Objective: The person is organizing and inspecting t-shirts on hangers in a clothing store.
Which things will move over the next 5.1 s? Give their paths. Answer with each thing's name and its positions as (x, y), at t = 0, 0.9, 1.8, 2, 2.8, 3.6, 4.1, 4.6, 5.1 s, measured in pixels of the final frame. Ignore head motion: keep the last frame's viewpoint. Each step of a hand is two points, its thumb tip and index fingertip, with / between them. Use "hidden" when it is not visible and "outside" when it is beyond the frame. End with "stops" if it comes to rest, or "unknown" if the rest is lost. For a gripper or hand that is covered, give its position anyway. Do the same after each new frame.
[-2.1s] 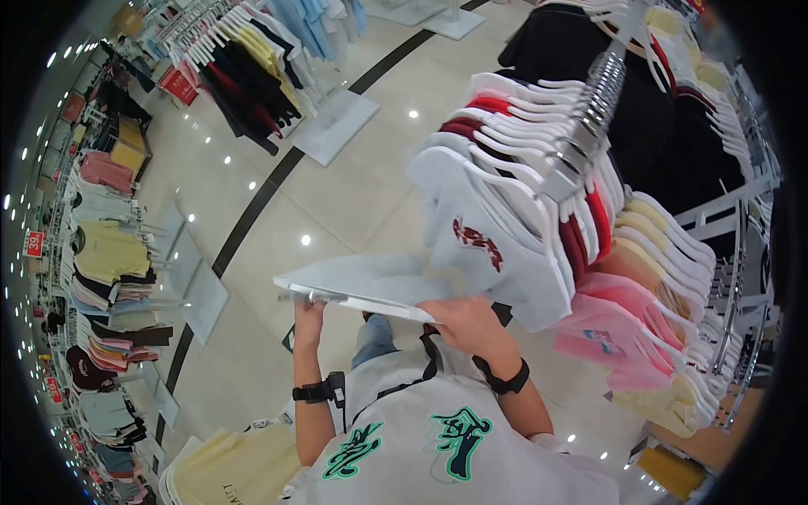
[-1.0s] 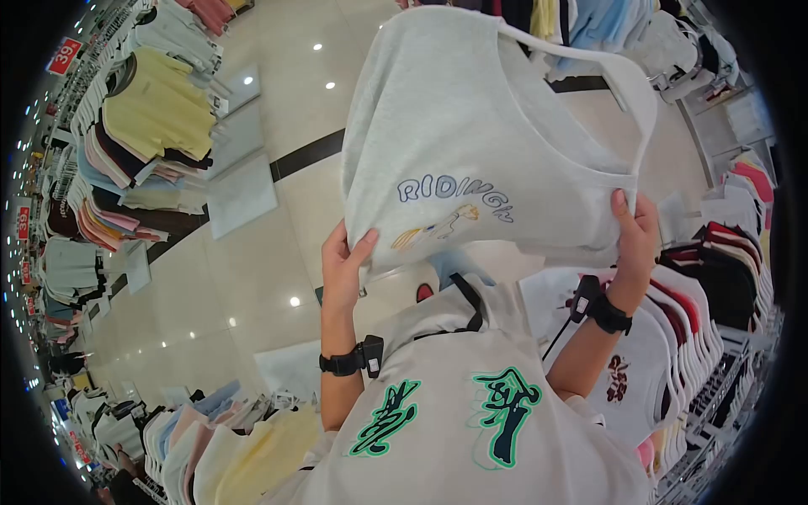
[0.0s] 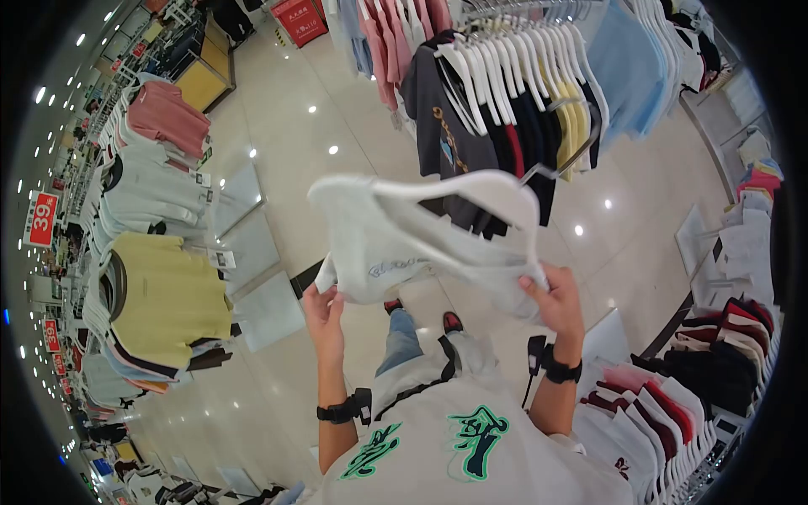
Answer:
light grey "RIDING" t-shirt on a hanger: (417, 246) (255, 158) (266, 64) (280, 50) (276, 27) (243, 41) (237, 42) (256, 25) (280, 9)
white t-shirt with striped navy tie on a hanger: hidden (329, 13) (329, 13) (329, 13) (329, 13) (328, 5) (330, 14) (347, 58) (356, 68)
left hand: (340, 289)/(328, 275) (280, 180)/(277, 164) (274, 91)/(269, 85) (282, 79)/(276, 73) (280, 50)/(281, 46) (253, 60)/(253, 57) (250, 56)/(251, 54) (271, 37)/(272, 34) (282, 9)/(285, 6)
right hand: (524, 268)/(524, 260) (314, 208)/(327, 196) (378, 32)/(390, 20) (403, 31)/(415, 26) (377, 46)/(383, 55) outside outside (336, 34)/(344, 33) (335, 50)/(341, 50)

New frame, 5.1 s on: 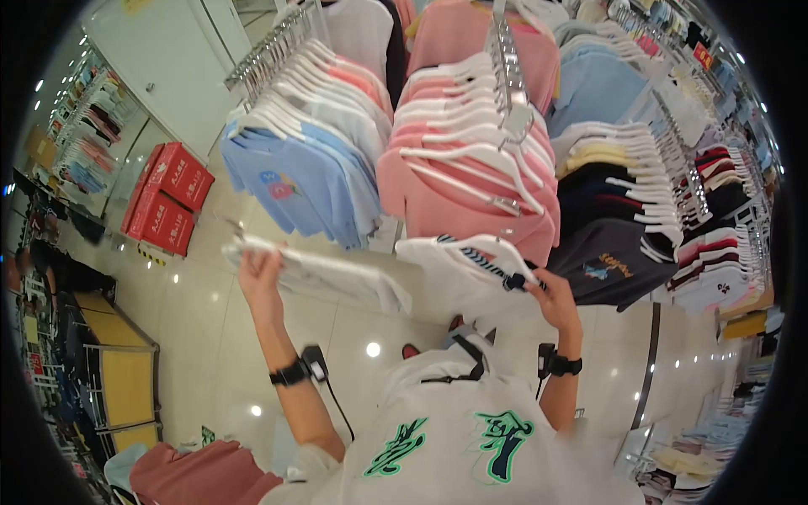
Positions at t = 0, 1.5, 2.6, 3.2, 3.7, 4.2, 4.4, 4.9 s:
light grey "RIDING" t-shirt on a hanger: (326, 275) (298, 210) (311, 208) (309, 206) (291, 204) stops
white t-shirt with striped navy tie on a hanger: (465, 275) (475, 254) (428, 285) (414, 278) (425, 282) (423, 292) (399, 290) (409, 294)
left hand: (285, 265)/(267, 252) (271, 130)/(265, 137) (276, 132)/(273, 144) (274, 140)/(269, 148) (401, 270)/(400, 249) (405, 283)/(395, 282) (404, 285)/(389, 284) (399, 290)/(381, 291)
right hand: (525, 288)/(527, 281) (537, 246)/(537, 240) (477, 289)/(479, 283) (465, 284)/(466, 281) (465, 286)/(466, 282) (567, 250)/(568, 244) (597, 232)/(606, 217) (609, 295)/(613, 292)

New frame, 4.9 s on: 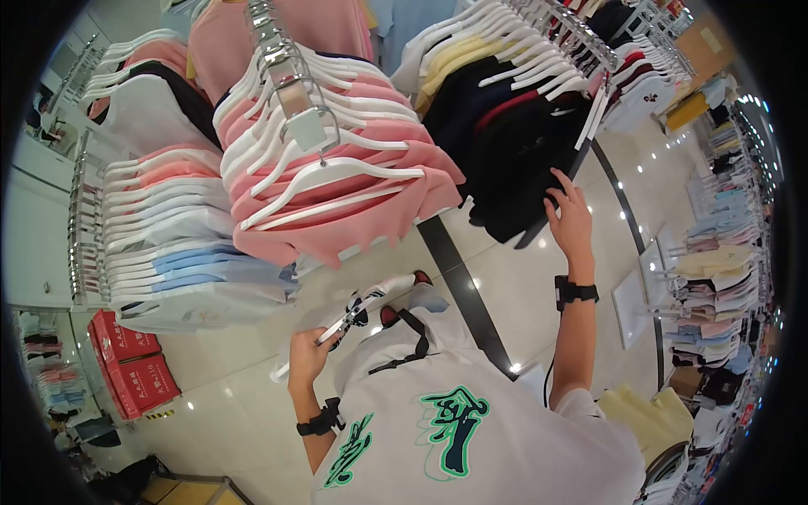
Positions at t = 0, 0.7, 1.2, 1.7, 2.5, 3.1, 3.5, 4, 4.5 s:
light grey "RIDING" t-shirt on a hanger: (205, 309) (205, 309) (177, 323) (171, 337) (167, 342) (167, 339) stops
white t-shirt with striped navy tie on a hanger: (353, 316) (348, 325) (312, 367) (273, 375) (260, 348) (263, 326) stops
left hand: (340, 330)/(326, 341) (345, 327)/(339, 329) (315, 371)/(314, 365) (258, 364)/(248, 343) (247, 351)/(243, 333) (240, 338)/(230, 312) (237, 337)/(226, 310) (239, 342)/(227, 312) (238, 341)/(233, 316)
right hand: (549, 197)/(550, 191) (396, 242)/(393, 232) (229, 339)/(208, 312) (230, 363)/(216, 347) (195, 310)/(189, 291) (195, 294)/(189, 275) (194, 195)/(193, 180) (197, 200)/(198, 187) (178, 263)/(177, 246)

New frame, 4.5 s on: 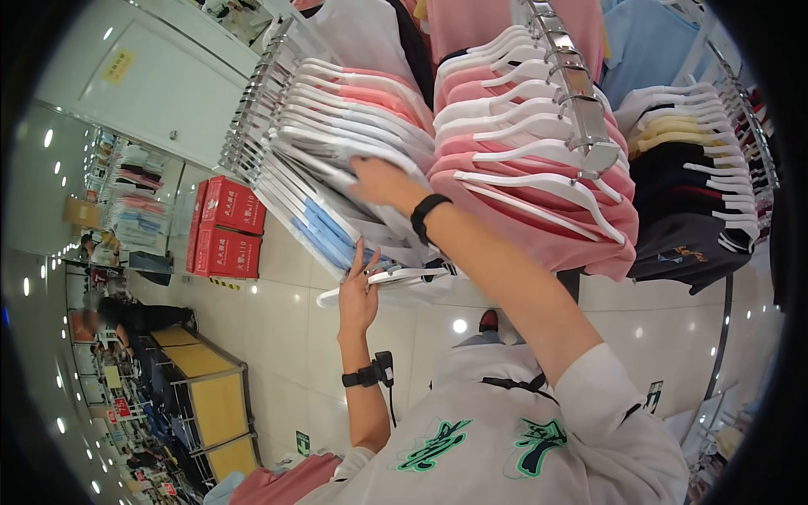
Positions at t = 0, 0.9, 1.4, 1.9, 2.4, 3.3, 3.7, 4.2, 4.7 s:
light grey "RIDING" t-shirt on a hanger: (300, 237) (296, 242) (293, 237) (289, 240) (478, 383) stops
white t-shirt with striped navy tie on a hanger: (401, 280) (403, 280) (403, 281) (403, 281) (421, 296) (439, 308) (499, 311) (616, 447) (641, 470)
white t-shirt with black print on a hanger: (360, 208) (357, 181) (349, 192) (357, 184) (407, 215) (564, 217) (627, 285) (674, 412) (680, 470)
left hand: (374, 278)/(384, 254) (374, 283)/(381, 254) (377, 283)/(384, 254) (378, 281)/(386, 252) (384, 289)/(393, 266) (385, 289)/(394, 270) (388, 269)/(404, 258) (635, 421)/(664, 358) (675, 429)/(710, 392)
right hand: (355, 180)/(358, 164) (370, 143)/(357, 133) (330, 161)/(336, 151) (394, 157)/(400, 142) (503, 181)/(501, 148) (729, 267)/(716, 250) (721, 345)/(712, 328) (715, 438)/(711, 425) unknown

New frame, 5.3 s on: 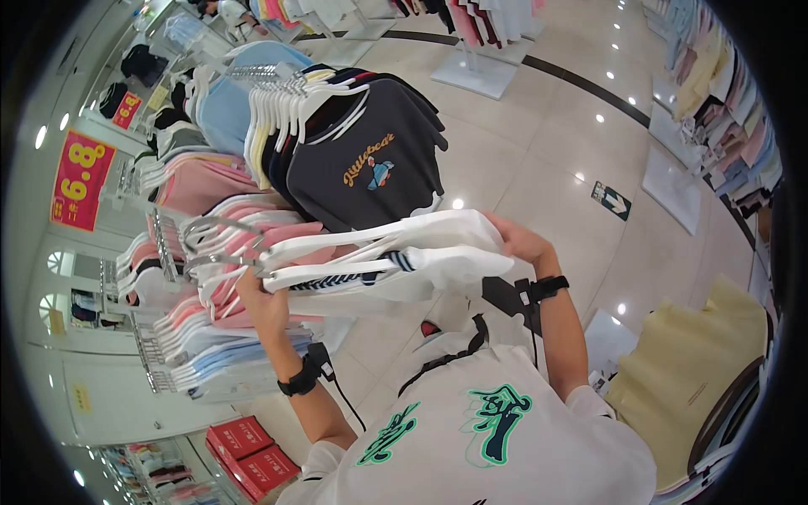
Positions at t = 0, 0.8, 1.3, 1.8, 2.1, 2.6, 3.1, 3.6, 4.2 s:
white t-shirt with striped navy tie on a hanger: (391, 278) (378, 266) (355, 245) (336, 244) (342, 241) (352, 240) (400, 246) (443, 196) (517, 97)
white t-shirt with black print on a hanger: (404, 235) (342, 194) (302, 154) (302, 155) (310, 156) (354, 152) (395, 150) (428, 124) (501, 52)
left hand: (285, 272)/(273, 255) (238, 292)/(238, 298) (203, 302)/(220, 310) (218, 299)/(232, 306) (231, 296)/(237, 307) (194, 315)/(210, 328) (277, 283)/(272, 284) (324, 204)/(324, 209) (444, 76)/(439, 68)
right hand: (484, 254)/(461, 225) (487, 270)/(484, 262) (496, 241)/(485, 240) (454, 237)/(434, 214) (469, 225)/(449, 214) (519, 210)/(507, 201) (510, 238)/(502, 232) (534, 222)/(528, 219) (584, 132)/(581, 136)

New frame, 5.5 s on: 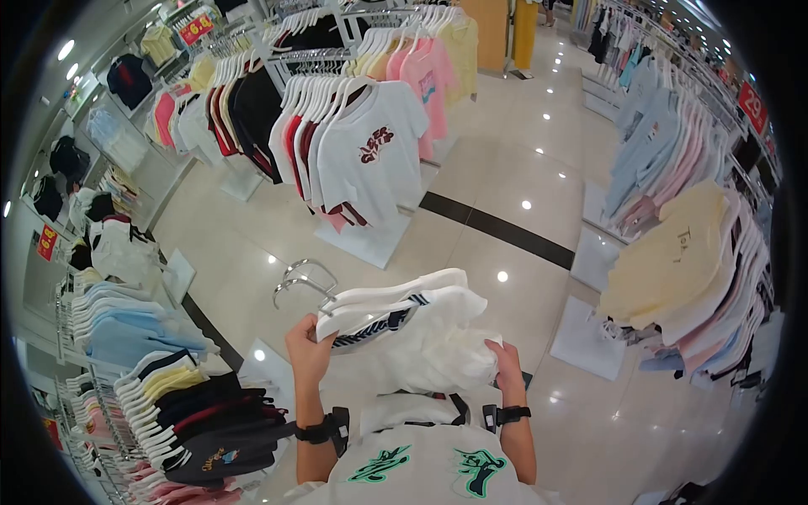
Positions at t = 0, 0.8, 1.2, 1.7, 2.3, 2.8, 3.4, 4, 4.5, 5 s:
white t-shirt with striped navy tie on a hanger: (414, 341) (460, 180) (499, 161) (518, 104) (481, 72) (474, 64) (495, 45) (480, 46) (465, 34) (458, 30)
white t-shirt with black print on a hanger: (417, 285) (464, 148) (500, 132) (518, 95) (480, 68) (470, 61) (486, 38) (470, 41) (451, 28) (448, 25)
left hand: (332, 325)/(326, 326) (401, 154)/(399, 150) (464, 119)/(459, 117) (488, 95)/(483, 91) (475, 71)/(467, 71) (470, 57)/(463, 58) (488, 56)/(481, 59) (478, 64)/(471, 67) (471, 60)/(466, 63) (444, 20)/(439, 19)
right hand: (487, 338)/(482, 335) (512, 213)/(509, 220) (525, 197)/(531, 207) (562, 145)/(561, 147) (505, 75)/(507, 65) (488, 65)/(488, 62) (518, 30)/(520, 32) (493, 28)/(492, 28) (463, 21)/(461, 22) (457, 21)/(449, 19)

